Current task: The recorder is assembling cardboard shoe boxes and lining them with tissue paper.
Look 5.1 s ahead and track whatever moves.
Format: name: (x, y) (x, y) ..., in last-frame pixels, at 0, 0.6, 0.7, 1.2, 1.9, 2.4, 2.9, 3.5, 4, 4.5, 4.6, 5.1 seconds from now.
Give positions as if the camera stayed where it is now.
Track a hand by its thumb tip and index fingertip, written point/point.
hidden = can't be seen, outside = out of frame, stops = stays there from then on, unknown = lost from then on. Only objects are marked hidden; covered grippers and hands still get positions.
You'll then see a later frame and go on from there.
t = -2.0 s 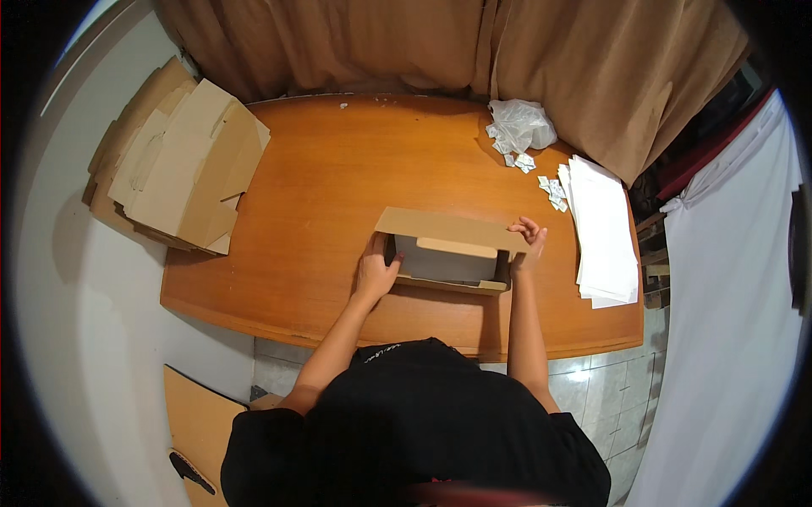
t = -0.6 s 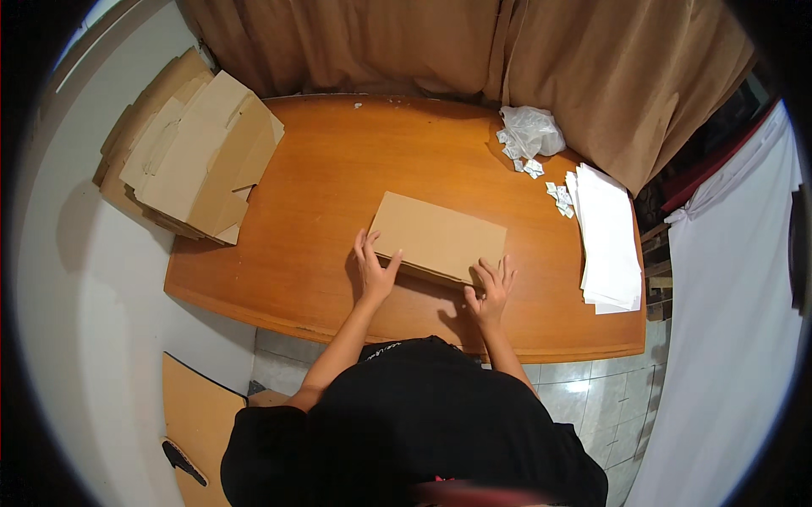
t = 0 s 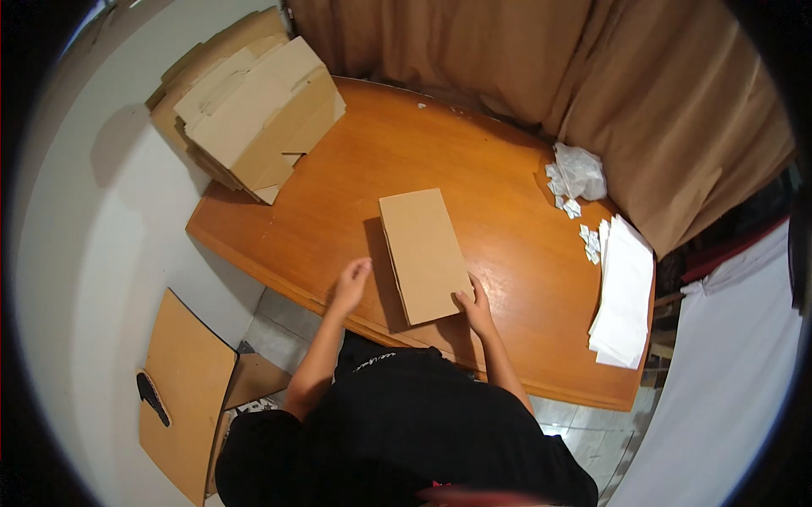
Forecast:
brown cardboard shoe box: (425, 256) (354, 249) (320, 261) (169, 452) hidden hidden hidden hidden hidden hidden hidden hidden
left hand: (365, 263)/(366, 259) (336, 298)/(327, 276) (314, 317)/(298, 292) (231, 501)/(196, 481) unknown
right hand: (455, 293)/(464, 271) (387, 316)/(402, 270) (362, 330)/(372, 275) (237, 468)/(193, 440) unknown

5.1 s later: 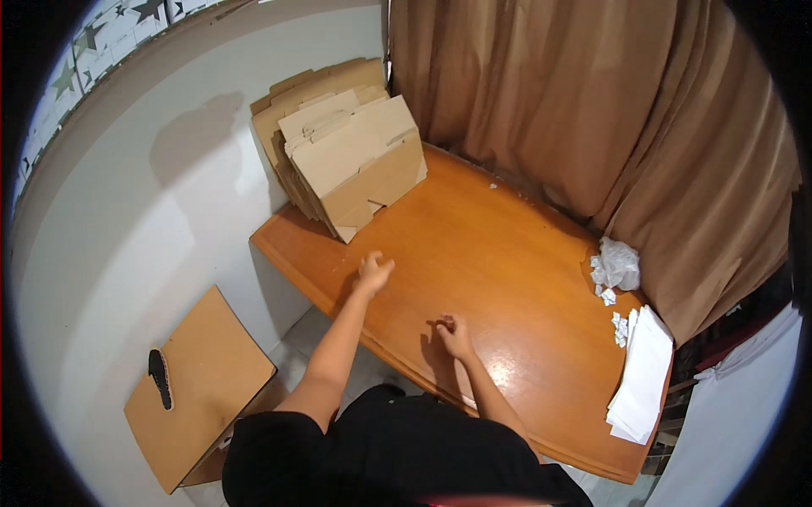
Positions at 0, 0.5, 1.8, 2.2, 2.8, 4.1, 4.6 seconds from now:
brown cardboard shoe box: (362, 165) (365, 161) (475, 204) (454, 266) (474, 277) stops
left hand: (392, 262)/(378, 252) (343, 208)/(328, 208) (407, 223)/(404, 219) (409, 263)/(422, 224) (416, 249)/(422, 241) (427, 275)/(432, 261) (430, 281)/(427, 263)
right hand: (438, 325)/(442, 314) (432, 294)/(437, 286) (523, 262)/(522, 245) (495, 273)/(491, 258) (500, 280)/(509, 274) (517, 329)/(535, 307) (517, 332)/(524, 313)

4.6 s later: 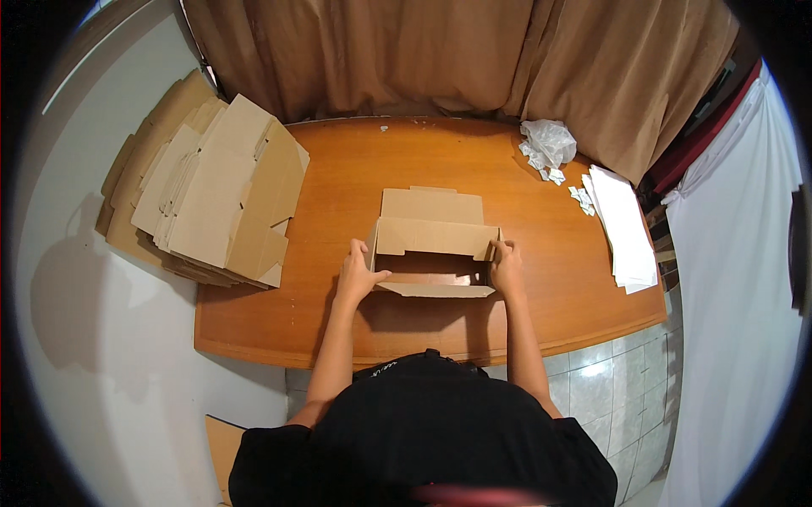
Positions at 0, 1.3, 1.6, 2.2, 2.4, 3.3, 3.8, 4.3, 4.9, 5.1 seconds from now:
brown cardboard shoe box: (435, 248) (434, 262) (431, 259) (434, 253) (435, 255) (439, 248) (439, 248) (434, 243) (483, 221) (497, 226)
left hand: (389, 271)/(372, 254) (414, 306)/(395, 247) (385, 270)/(358, 240) (416, 274)/(408, 250) (427, 289)/(413, 262) (409, 255)/(396, 239) (406, 262)/(386, 236) (400, 268)/(377, 257) (502, 294)/(519, 274) (517, 297)/(528, 277)
right hand: (499, 262)/(495, 241) (476, 259)/(497, 224) (468, 259)/(498, 225) (464, 258)/(486, 221) (464, 258)/(487, 223) (486, 238)/(494, 222) (470, 259)/(490, 228) (485, 249)/(509, 236) (529, 256)/(525, 257) (540, 259)/(538, 260)

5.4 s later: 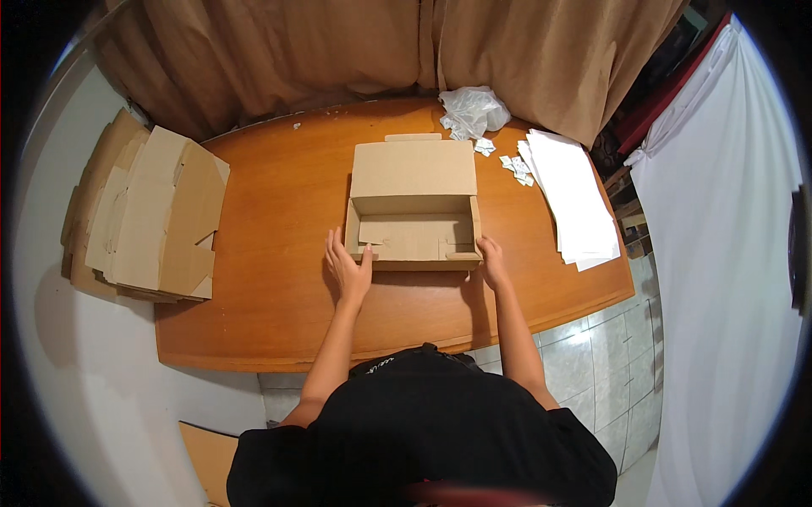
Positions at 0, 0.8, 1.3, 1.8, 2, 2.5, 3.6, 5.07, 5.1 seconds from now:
brown cardboard shoe box: (414, 214) (459, 199) (455, 199) (441, 215) (402, 220) (394, 220) (431, 227) (437, 226) (438, 224)
white tissue paper sheet: (575, 196) (575, 196) (576, 197) (522, 178) (467, 207) (445, 226) (433, 213) stops
left hand: (371, 247)/(347, 228) (442, 249)/(441, 242) (451, 256)/(448, 251) (439, 271)/(437, 268) (427, 277)/(420, 268) (430, 264)/(425, 256) (461, 260)/(441, 247) (394, 218)/(374, 198) (394, 220)/(374, 199)
right hand: (479, 239)/(476, 232) (553, 234)/(563, 229) (569, 218)/(570, 220) (487, 194)/(489, 195) (426, 235)/(428, 236) (439, 228)/(440, 212) (461, 243)/(462, 240) (485, 192)/(485, 193) (488, 187)/(487, 188)

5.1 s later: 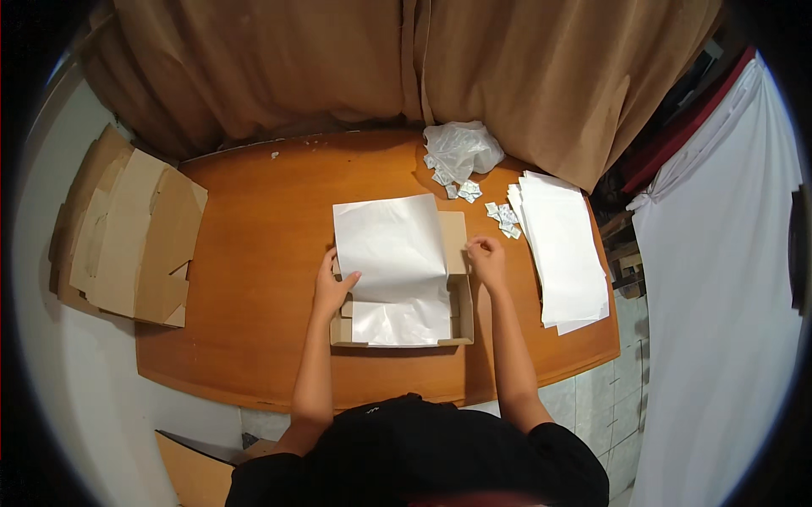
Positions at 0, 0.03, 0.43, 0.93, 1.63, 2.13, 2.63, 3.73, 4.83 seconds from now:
brown cardboard shoe box: (406, 284) (407, 282) (414, 281) (412, 278) (409, 283) (409, 282) (409, 282) (410, 283) (397, 301)
white tissue paper sheet: (396, 270) (398, 270) (410, 270) (408, 269) (408, 266) (414, 279) (416, 289) (416, 304) hidden
small white silica gel packet: hidden hidden (511, 224) (506, 211) (390, 309) (390, 309) (390, 309) hidden hidden
left hand: (361, 274)/(342, 248) (361, 275)/(342, 249) (373, 270)/(351, 243) (369, 259)/(352, 240) (365, 266)/(350, 252) (372, 249)/(358, 237) (365, 256)/(360, 247) (350, 298)/(343, 280) (348, 329)/(318, 298)
right hand: (465, 247)/(465, 246) (469, 241)/(469, 240) (500, 228)/(510, 223) (502, 213)/(504, 210) (456, 243)/(471, 233) (470, 259)/(470, 256) (476, 265)/(472, 263) (486, 272)/(490, 258) (482, 292)/(472, 278)

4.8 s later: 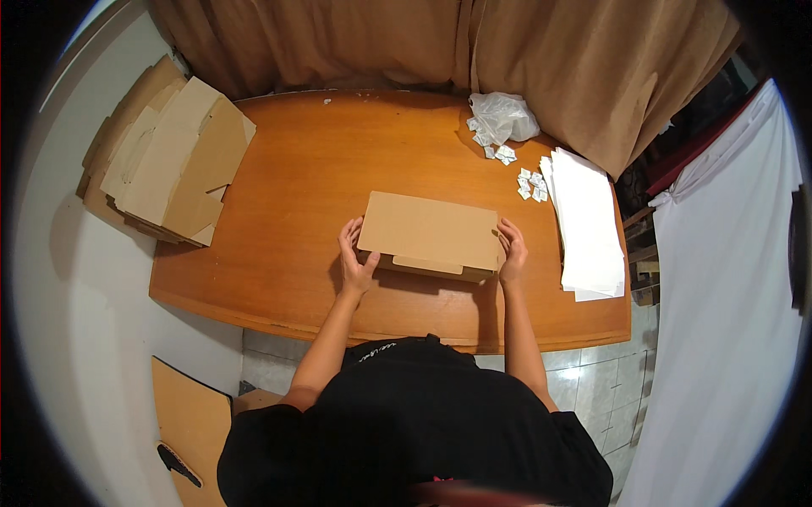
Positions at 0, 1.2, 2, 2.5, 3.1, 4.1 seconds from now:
brown cardboard shoe box: (429, 234) (417, 233) (373, 258) (277, 309) outside hidden
left hand: (380, 249)/(354, 219) (367, 235)/(357, 227) (333, 263)/(319, 257) (289, 361)/(260, 333) outside unknown
right hand: (509, 238)/(500, 225) (455, 282)/(462, 258) (410, 278)/(410, 256) (333, 366)/(321, 299) outside unknown

